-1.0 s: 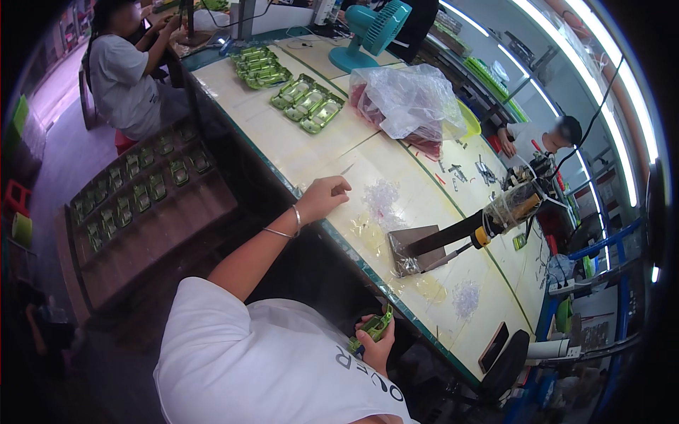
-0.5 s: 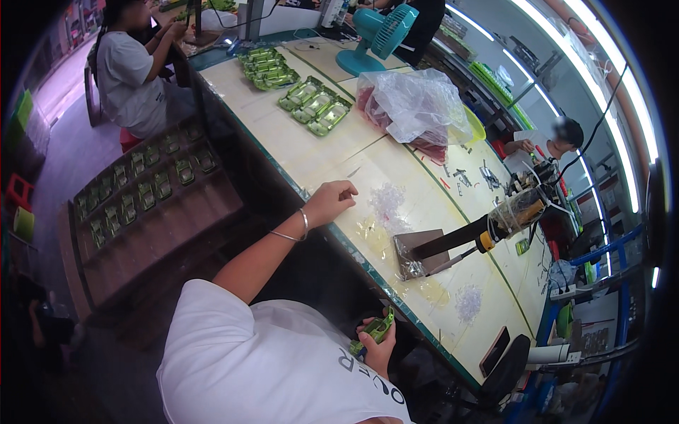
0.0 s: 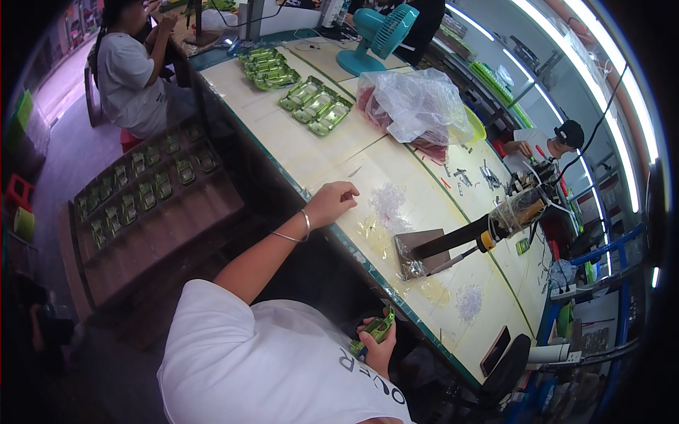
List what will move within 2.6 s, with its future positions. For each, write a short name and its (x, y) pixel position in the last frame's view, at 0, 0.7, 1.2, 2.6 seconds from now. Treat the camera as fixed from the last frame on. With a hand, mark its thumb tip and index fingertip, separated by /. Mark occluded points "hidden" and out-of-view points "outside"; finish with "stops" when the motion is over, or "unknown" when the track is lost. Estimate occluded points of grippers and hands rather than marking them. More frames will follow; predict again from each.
green toy car shell: (375, 331) (369, 334) (366, 331) (406, 310)
left hand: (354, 203)/(354, 196) (352, 205)/(353, 197) (347, 211)/(347, 202) (386, 312)/(404, 303)
right hand: (361, 334)/(382, 311) (353, 337)/(376, 312) (348, 336)/(377, 311) (382, 321)/(421, 293)

